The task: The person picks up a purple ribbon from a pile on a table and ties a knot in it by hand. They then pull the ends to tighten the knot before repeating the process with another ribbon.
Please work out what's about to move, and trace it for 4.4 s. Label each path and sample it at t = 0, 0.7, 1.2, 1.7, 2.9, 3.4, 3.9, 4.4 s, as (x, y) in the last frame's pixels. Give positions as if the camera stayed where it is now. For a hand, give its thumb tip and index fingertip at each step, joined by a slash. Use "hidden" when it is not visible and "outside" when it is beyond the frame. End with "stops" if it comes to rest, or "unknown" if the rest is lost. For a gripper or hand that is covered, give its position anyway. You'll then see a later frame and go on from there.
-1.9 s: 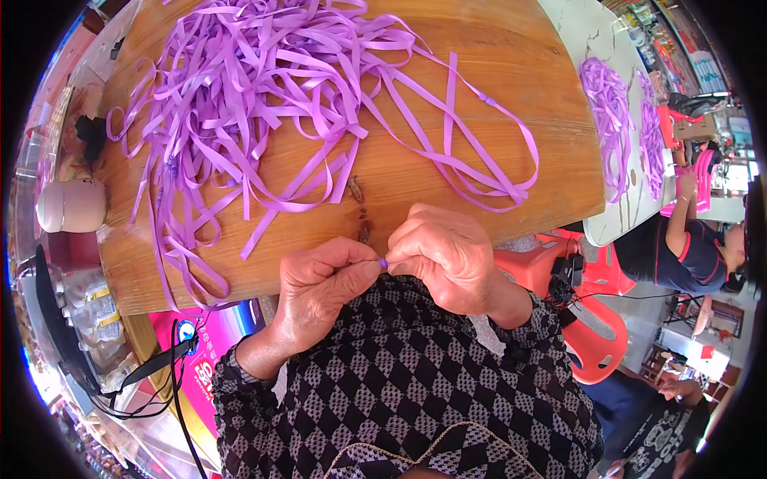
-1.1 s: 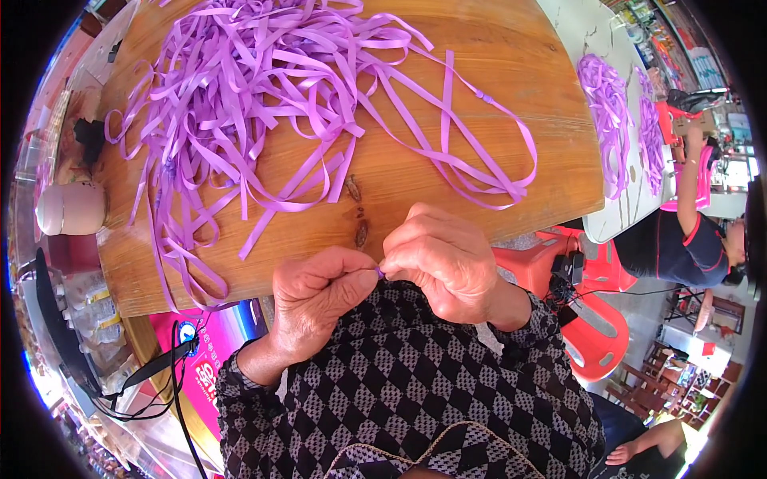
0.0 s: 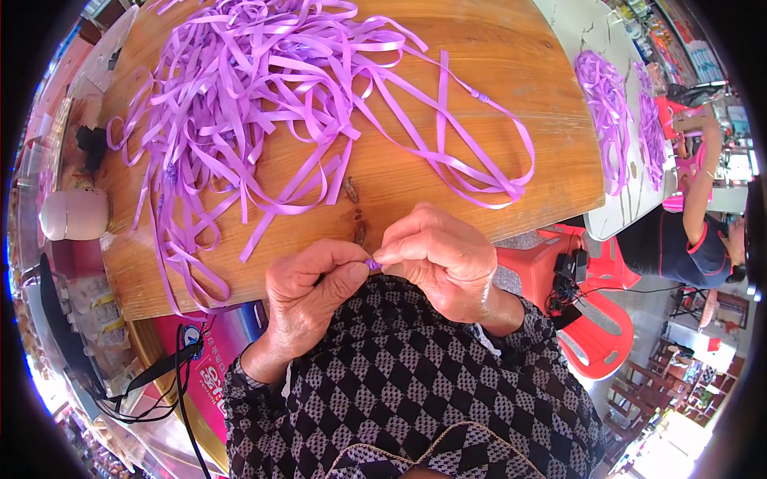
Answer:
purple ribbon with bead: (373, 263) (376, 267) (377, 276) (374, 270) (374, 272) (375, 266) (376, 274) (382, 285)
left hand: (366, 269)/(366, 262) (373, 276)/(368, 268) (378, 279)/(372, 276) (370, 277)/(361, 269) (368, 277)/(362, 270) (367, 272)/(365, 265) (369, 280)/(364, 271) (379, 291)/(374, 285)
right hand: (381, 274)/(386, 256) (382, 267)/(391, 258) (391, 277)/(393, 271) (383, 280)/(387, 260) (380, 286)/(388, 264) (386, 271)/(390, 254) (382, 281)/(394, 266) (392, 288)/(399, 284)

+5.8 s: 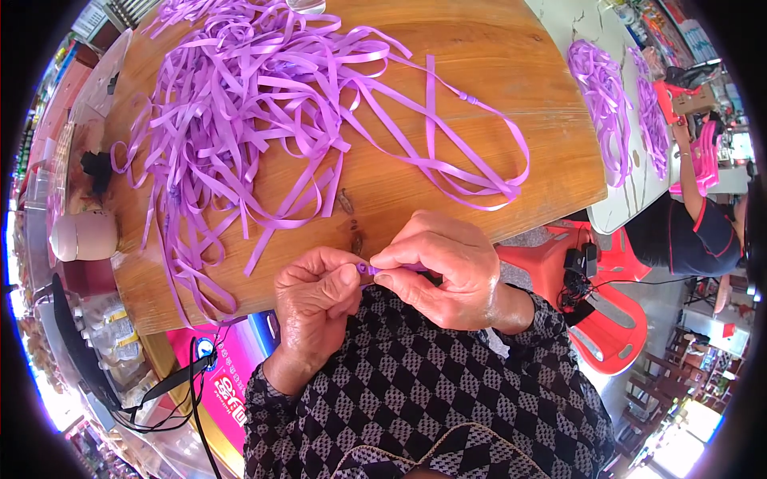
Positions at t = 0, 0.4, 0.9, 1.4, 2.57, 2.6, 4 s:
left hand: (350, 264)/(356, 267) (358, 267)/(359, 268) (371, 276)/(369, 269) (368, 277)/(369, 268) (363, 280)/(364, 271) (363, 281)/(364, 272) (355, 254)/(361, 266)
right hand: (387, 269)/(385, 259) (383, 273)/(385, 258) (399, 272)/(392, 264) (400, 271)/(396, 261) (374, 287)/(379, 258) (374, 286)/(379, 258) (372, 262)/(373, 242)

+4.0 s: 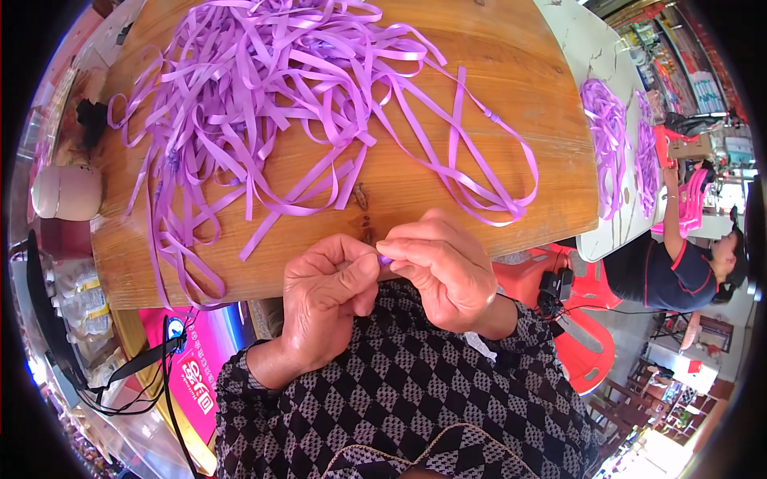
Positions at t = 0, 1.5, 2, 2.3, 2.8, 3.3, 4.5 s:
purple ribbon with bead: (385, 259) (380, 260) (396, 272) (395, 291) (387, 280) (386, 270) (384, 295)
left hand: (370, 253)/(371, 265) (367, 263)/(376, 258) (384, 273)/(389, 266) (388, 294)/(386, 291) (383, 282)/(380, 277) (372, 269)/(382, 271) (387, 304)/(378, 291)
right hand: (386, 263)/(392, 243) (383, 258)/(391, 247) (397, 281)/(408, 259) (392, 302)/(410, 279) (388, 286)/(401, 276) (392, 271)/(395, 263) (383, 301)/(397, 286)

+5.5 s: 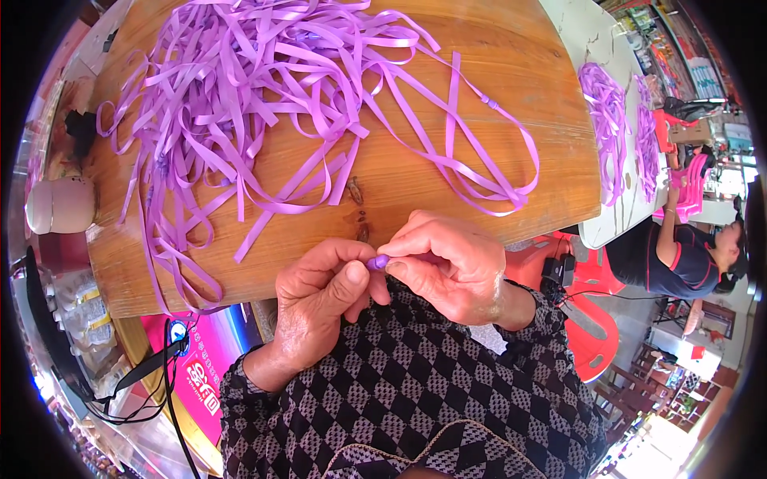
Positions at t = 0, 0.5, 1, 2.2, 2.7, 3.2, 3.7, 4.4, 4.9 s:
purple ribbon with bead: (380, 261) (378, 267) (376, 277) (374, 291) (378, 295) (377, 300) (377, 303) (376, 299) (378, 309)
left hand: (360, 262)/(376, 259) (369, 280)/(361, 260) (371, 284)/(364, 271) (388, 309)/(363, 283) (379, 316)/(363, 295) (373, 319)/(352, 298) (383, 320)/(358, 300) (381, 312)/(361, 294) (389, 323)/(372, 307)
right hand: (392, 264)/(390, 251) (388, 274)/(390, 259) (381, 287)/(390, 264) (385, 300)/(391, 279) (381, 307)/(389, 283) (384, 306)/(391, 284) (383, 313)/(392, 291) (382, 306)/(390, 285) (382, 315)/(395, 300)

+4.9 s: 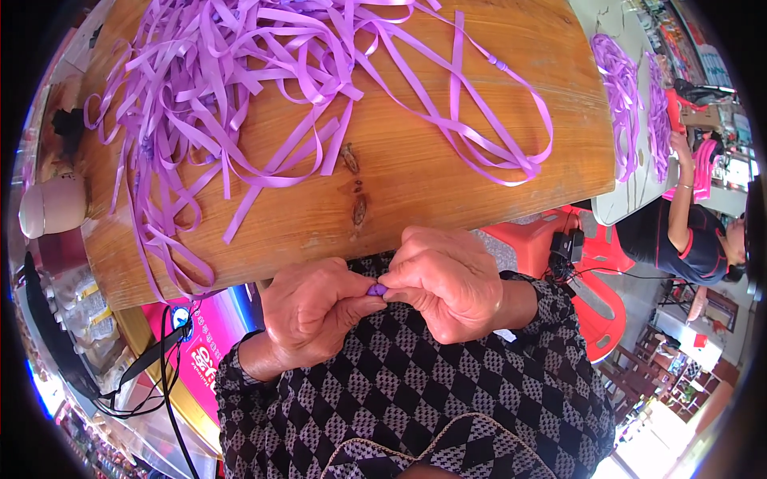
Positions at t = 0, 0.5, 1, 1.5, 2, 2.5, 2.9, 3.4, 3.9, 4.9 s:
purple ribbon with bead: (378, 290) (376, 292) (380, 290) (379, 280) (384, 250) (508, 173) (600, 156) hidden hidden hidden
purple ribbon with bead: (497, 63) (497, 63) (497, 63) (497, 63) (497, 63) (497, 63) (497, 63) (497, 63) (501, 45) (448, 151)
left hand: (389, 305)/(370, 288) (384, 308)/(366, 287) (383, 302)/(368, 287) (386, 292)/(372, 277) (343, 258)/(348, 240) (227, 184)/(242, 149) (363, 215)/(324, 132) (358, 200)/(352, 161) (420, 217)/(424, 196) (309, 159)/(340, 186)
right hand: (381, 296)/(395, 279) (382, 304)/(392, 281) (383, 296)/(394, 281) (379, 286)/(387, 273) (442, 241)/(437, 229) (574, 160)/(564, 152) (657, 92)/(652, 76) (660, 50)/(656, 35) (496, 49)/(501, 42) (442, 156)/(442, 147)

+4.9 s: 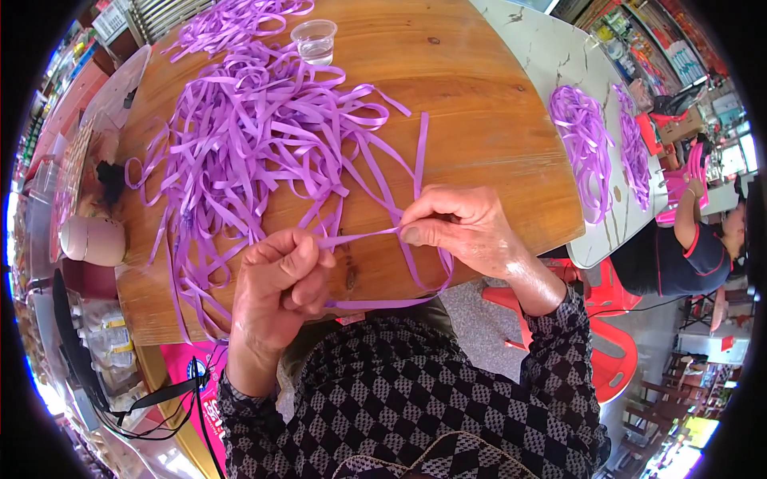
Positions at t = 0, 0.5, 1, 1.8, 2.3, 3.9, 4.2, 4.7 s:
purple ribbon with bead: (399, 230) (382, 261) (368, 256) (359, 263) (368, 262) (394, 281) (394, 270) (399, 265)
left hand: (309, 239)/(331, 257) (367, 274)/(378, 253) (371, 275)/(364, 261) (358, 262)/(354, 251) (361, 258)/(364, 268) (369, 282)/(363, 250) (389, 283)/(385, 258) (384, 263)/(384, 261)
right hand: (403, 233)/(404, 227) (389, 266)/(388, 256) (372, 256)/(368, 247) (367, 275)/(360, 251) (378, 276)/(379, 260) (400, 284)/(401, 269) (398, 277)/(400, 255) (401, 269)/(404, 248)

